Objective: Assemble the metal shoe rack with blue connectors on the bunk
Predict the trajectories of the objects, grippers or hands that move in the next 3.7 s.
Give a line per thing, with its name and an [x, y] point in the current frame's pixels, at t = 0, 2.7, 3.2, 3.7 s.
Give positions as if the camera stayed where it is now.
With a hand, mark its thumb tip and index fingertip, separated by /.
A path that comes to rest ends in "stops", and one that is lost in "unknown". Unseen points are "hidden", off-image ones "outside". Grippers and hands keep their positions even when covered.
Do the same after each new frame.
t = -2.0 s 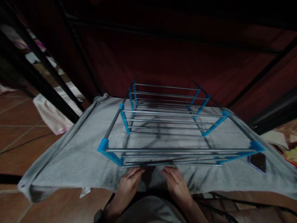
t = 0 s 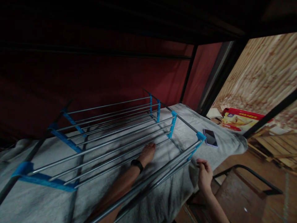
left hand: [153, 152]/[157, 148] [157, 148]/[159, 146] [147, 161]/[146, 155] outside
right hand: [199, 163]/[198, 162] [171, 142]/[170, 142] [185, 143]/[181, 142] [180, 194]/[174, 192]

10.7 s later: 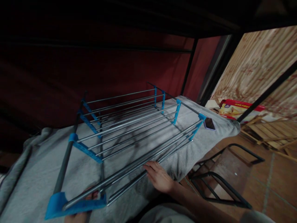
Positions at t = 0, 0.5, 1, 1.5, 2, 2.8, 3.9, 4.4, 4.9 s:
thin metal rod: [155, 158] [152, 162] [154, 161] [153, 161] [152, 163] [152, 163] [152, 163] [153, 160] [154, 159]
left hand: [91, 194]/[92, 191] [94, 203]/[96, 199] [91, 207]/[89, 198] [91, 201]/[87, 201] [89, 204]/[85, 205] [92, 204]/[88, 202] [91, 205]/[89, 195] stops
right hand: [147, 175]/[142, 167] [138, 179]/[129, 175] [130, 180]/[122, 179] [131, 177]/[128, 183] [104, 198]/[99, 195] [106, 197]/[89, 200] [108, 199]/[87, 202] [102, 202]/[83, 205] [102, 204]/[84, 204]

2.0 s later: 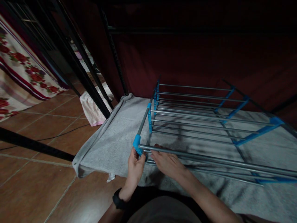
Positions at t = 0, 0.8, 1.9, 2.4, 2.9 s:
right hand: [154, 156]/[150, 152] [155, 157]/[145, 150] stops

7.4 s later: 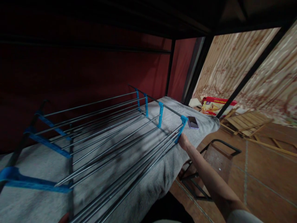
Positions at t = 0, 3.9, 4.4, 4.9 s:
metal shoe rack with blue connectors: [123, 138] [118, 143] [117, 147] [117, 147]

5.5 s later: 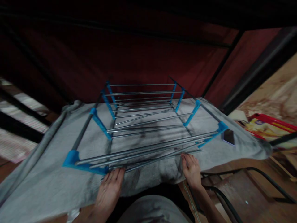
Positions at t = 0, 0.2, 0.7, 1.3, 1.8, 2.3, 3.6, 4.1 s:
thin metal rod: [157, 161] [154, 163] [151, 167] [152, 164] [150, 163] [150, 163] [155, 162] [155, 161]
left hand: [115, 180]/[126, 169] [120, 181]/[130, 167] [112, 186]/[117, 180] [101, 175]/[104, 169] [104, 173]/[105, 170] [104, 173]/[107, 164] [106, 177]/[107, 172] [106, 176]/[109, 172]
right hand: [184, 160]/[180, 156] [161, 168]/[155, 162] [149, 164]/[135, 161] [151, 163]/[137, 161] [151, 163]/[138, 161] [150, 163]/[137, 161] [139, 170]/[135, 167] [139, 168]/[134, 165]

